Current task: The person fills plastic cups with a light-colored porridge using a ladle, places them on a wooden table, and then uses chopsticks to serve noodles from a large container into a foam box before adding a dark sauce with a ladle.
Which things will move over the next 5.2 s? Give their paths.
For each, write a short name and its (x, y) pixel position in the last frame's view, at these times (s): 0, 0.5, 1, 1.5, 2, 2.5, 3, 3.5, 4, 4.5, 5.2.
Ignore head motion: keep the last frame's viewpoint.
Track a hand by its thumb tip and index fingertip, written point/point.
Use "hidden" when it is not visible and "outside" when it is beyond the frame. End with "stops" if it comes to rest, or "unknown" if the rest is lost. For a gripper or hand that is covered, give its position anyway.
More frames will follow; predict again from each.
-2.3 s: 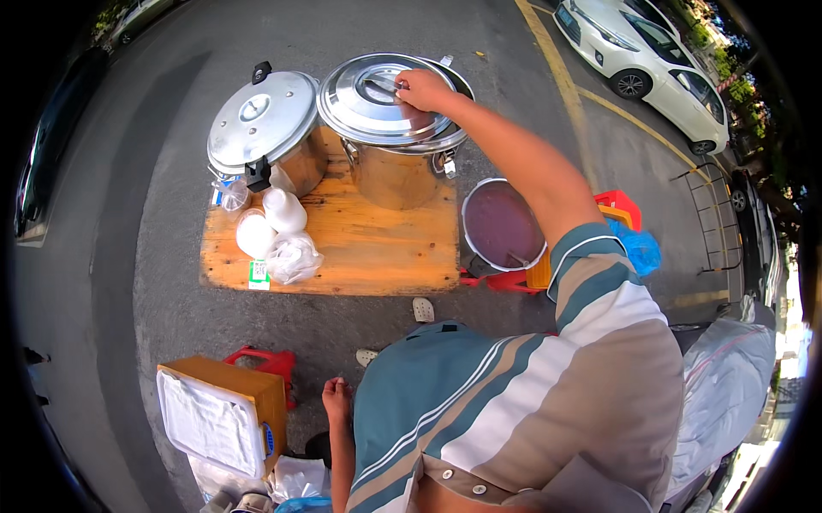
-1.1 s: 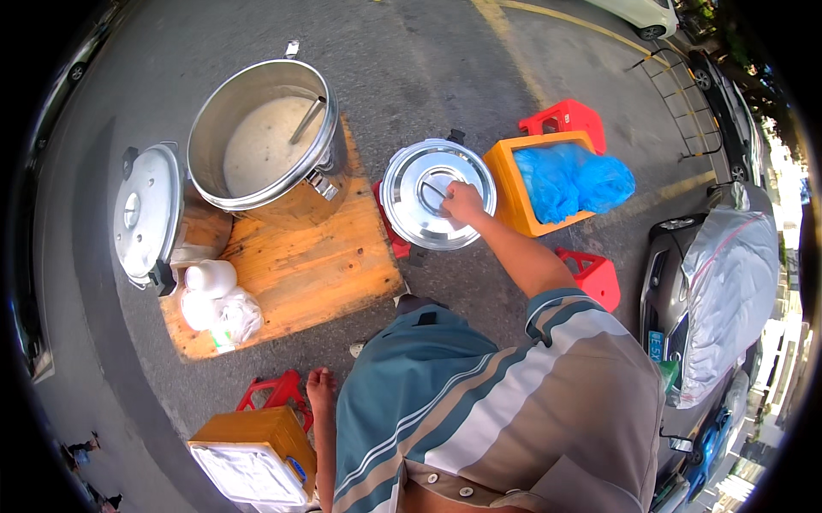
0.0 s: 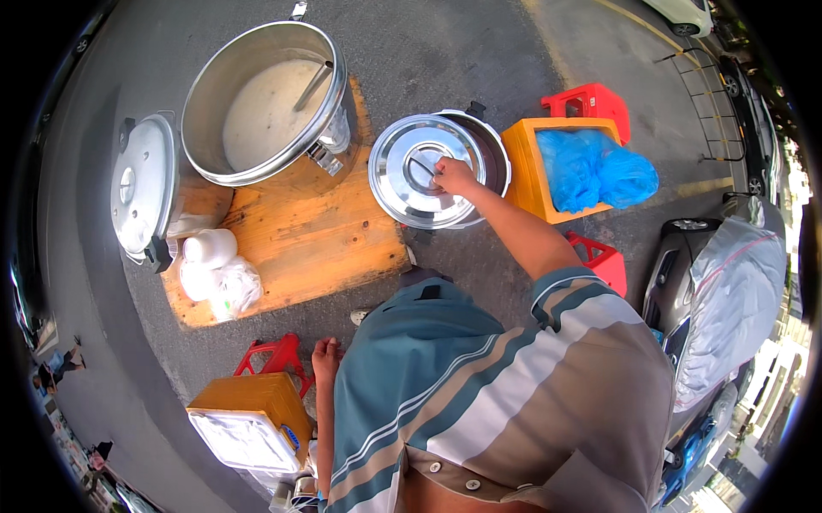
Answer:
long steel ladle: (312, 87) (312, 87) (312, 87) (329, 88) (301, 113) (290, 84) (314, 89) (289, 106) (268, 83) (235, 33) (207, 41)
clear plastic cup: hidden hidden hidden hidden hidden (188, 275) (192, 294) (213, 284) (184, 211) (209, 119) (219, 99)
left hand: (332, 338)/(334, 340) (342, 334)/(344, 336) (286, 312)/(285, 312) (221, 248)/(203, 239) (211, 249)/(192, 239) (184, 277)/(177, 274) (179, 314)/(184, 299) (192, 307)/(200, 280) (154, 231)/(178, 206) (168, 121)/(203, 114) (177, 116)/(216, 90)
right hand: (435, 180)/(438, 172) (442, 178)/(444, 165) (346, 59)/(344, 49) (347, 65)/(345, 66) (310, 117)/(336, 93) (333, 65)/(347, 47) (341, 82)/(348, 63) (328, 102)/(352, 91) (333, 70)/(370, 63) outside (312, 26)/outside

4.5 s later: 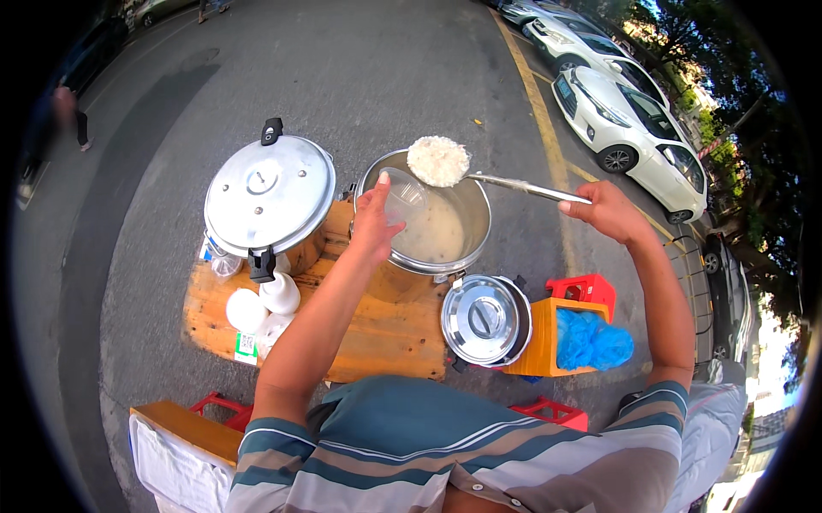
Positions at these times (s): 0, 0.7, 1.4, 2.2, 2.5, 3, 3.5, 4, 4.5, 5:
long steel ladle: (498, 181) (493, 175) (463, 209) (490, 181) (480, 188) (478, 189) (459, 226) (448, 245) (455, 243) (455, 243)
clear plastic cup: (399, 200) (412, 192) (377, 200) (379, 208) (386, 210) (381, 209) (363, 250) (342, 297) (339, 311) (335, 308)
left hand: (384, 177)/(380, 188) (383, 177)/(403, 180) (342, 187)/(367, 185) (345, 196)/(371, 193) (352, 195)/(377, 191) (343, 203)/(372, 195) (325, 244)/(356, 231) (307, 292)/(334, 280) (314, 302)/(339, 289) (291, 318)/(292, 314)
right hand: (562, 209)/(580, 216) (554, 223)/(568, 214) (499, 232)/(513, 230) (553, 219)/(563, 224) (544, 233)/(554, 229) (542, 227)/(548, 236) (497, 241)/(507, 229) (478, 247)/(483, 235) (351, 338)/(319, 288) (344, 329)/(322, 289)

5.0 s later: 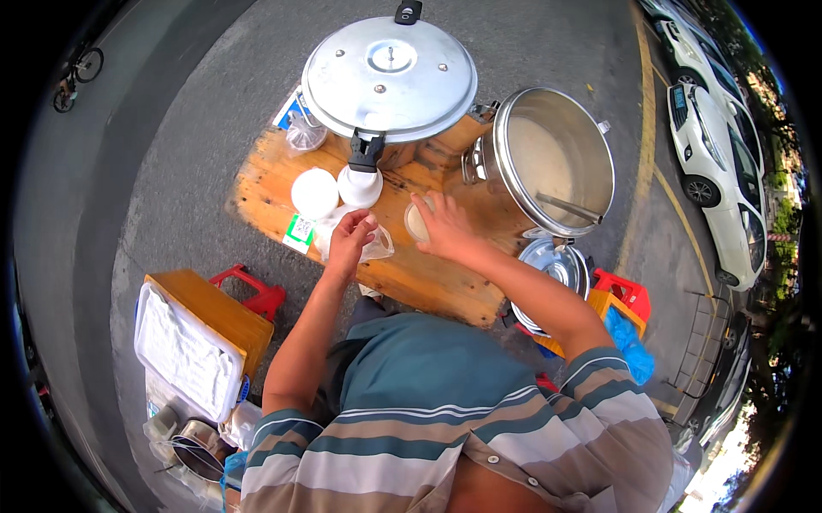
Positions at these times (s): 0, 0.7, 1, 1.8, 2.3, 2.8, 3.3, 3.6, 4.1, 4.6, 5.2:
long steel ladle: (565, 206) (565, 206) (565, 206) (548, 199) (547, 192) (537, 177) (572, 177) (617, 176) (641, 178) (635, 179) (566, 176)
clear plastic cup: hidden hidden hidden (354, 214) (408, 312) (425, 300) (475, 171) (528, 140) (554, 144) (551, 145) (533, 135)
left hand: (369, 218)/(368, 212) (378, 190)/(370, 164) (375, 189)/(370, 163) (337, 222)/(329, 205) (378, 301)/(395, 280) (402, 301)/(416, 265) (444, 159)/(452, 147) (520, 117)/(501, 120) (546, 114)/(541, 125) (536, 113)/(542, 125) (510, 107)/(521, 121)
right hand: (422, 247)/(414, 197) (413, 235)/(416, 190) (414, 234)/(415, 188) (560, 195)/(564, 181) (573, 206)/(579, 205) (574, 212)/(582, 213) (620, 230)/(626, 235) (668, 239)/(673, 248) (688, 252)/(695, 255) (679, 263)/(686, 261) (597, 216)/(605, 214)

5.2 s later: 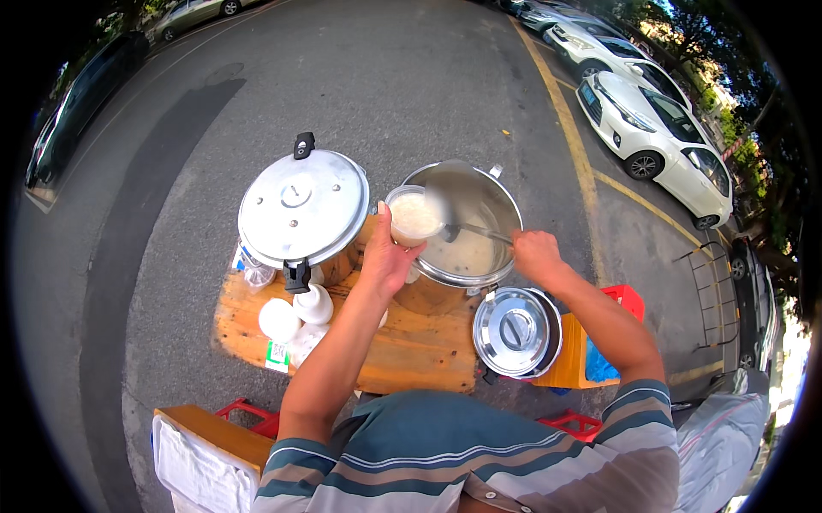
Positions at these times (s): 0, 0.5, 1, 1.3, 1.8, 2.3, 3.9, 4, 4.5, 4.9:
long steel ladle: (478, 231) (506, 212) (518, 201) (517, 203) (516, 205) (483, 247) (479, 257) stops
clear plastic cup: (414, 215) (408, 222) (433, 222) (435, 223) (425, 225) (409, 261) (407, 336) (407, 333) stops
left hand: (380, 204)/(406, 207) (372, 211)/(397, 211) (399, 205)/(423, 207) (400, 208)/(425, 208) (387, 218)/(416, 215) (370, 254)/(402, 244) (350, 389)/(357, 390) (334, 407)/(342, 410) (328, 463)/(328, 464) (241, 484)/(236, 478)
right hand: (511, 253)/(519, 246) (556, 240)/(565, 239) (588, 247)/(596, 243) (586, 255)/(596, 244) (570, 244)/(576, 245) (519, 255)/(527, 242) (411, 355)/(398, 317) (409, 351)/(400, 315) (408, 347)/(399, 309) (419, 340)/(413, 309)

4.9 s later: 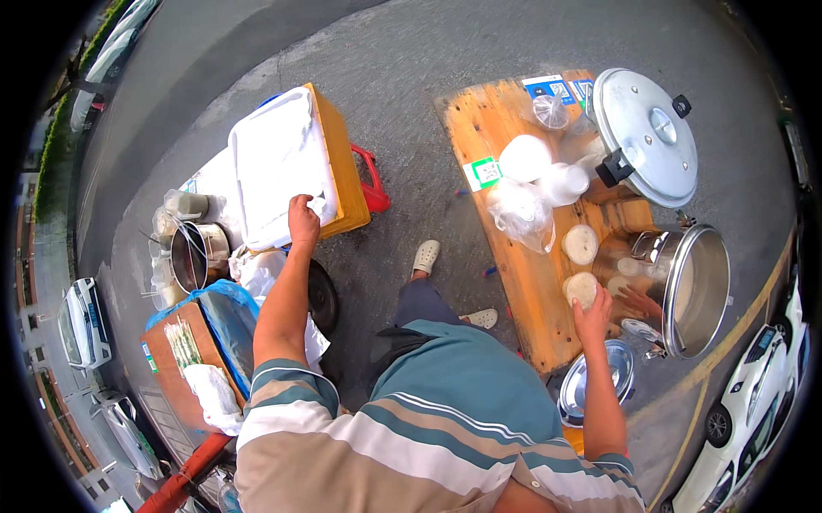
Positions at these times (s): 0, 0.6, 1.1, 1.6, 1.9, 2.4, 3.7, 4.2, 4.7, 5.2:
long steel ladle: (674, 329) (674, 329) (674, 329) (674, 329) (674, 329) (672, 316) (666, 297) (685, 314) (729, 347) (735, 349)
clear plastic cup: hidden hidden (577, 186) (593, 202) (506, 239) (482, 304) (546, 289) (624, 259) (703, 269) (703, 281)
left hand: (308, 207)/(311, 199) (322, 184)/(316, 164) (326, 183)/(318, 163) (416, 205)/(420, 187) (487, 239)/(495, 207) (469, 295)/(498, 281) (558, 268)/(553, 261) (632, 230)/(624, 236) (723, 248)/(696, 237) (718, 250)/(705, 258)
right hand: (575, 305)/(600, 286) (510, 311)/(520, 305) (570, 188)/(604, 178) (593, 205)/(615, 207) (528, 250)/(535, 238) (685, 323)/(690, 319) (674, 326)/(676, 322) (689, 369)/(690, 361) (729, 414)/(731, 404) (732, 420)/(739, 408)

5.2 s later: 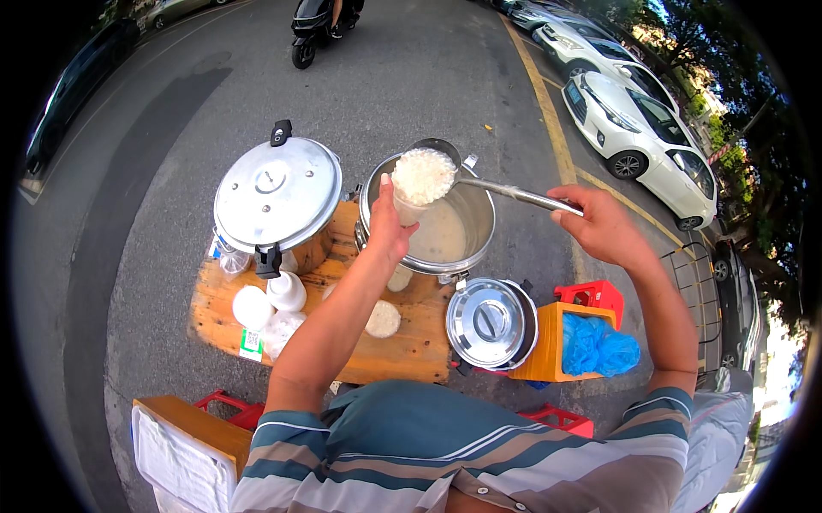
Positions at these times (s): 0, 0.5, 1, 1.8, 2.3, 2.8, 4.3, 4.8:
long steel ladle: (491, 186) (489, 183) (464, 205) (485, 179) (474, 183) (475, 192) (423, 264) (423, 264)
clear plastic cup: (412, 201) (411, 201) (386, 200) (388, 207) (392, 208) (389, 213) (322, 334) (334, 349)
left hand: (382, 177)/(398, 185) (377, 180)/(404, 183) (348, 186)/(376, 188) (350, 192)/(381, 192) (354, 192)/(385, 192) (347, 200)/(382, 198) (294, 326)/(324, 309) (310, 338)/(334, 322)
right hand: (559, 219)/(555, 201) (563, 233)/(557, 207) (506, 232)/(500, 216) (548, 218)/(544, 201) (547, 232)/(545, 209) (533, 224)/(528, 211) (341, 362)/(298, 317) (349, 368)/(308, 333)

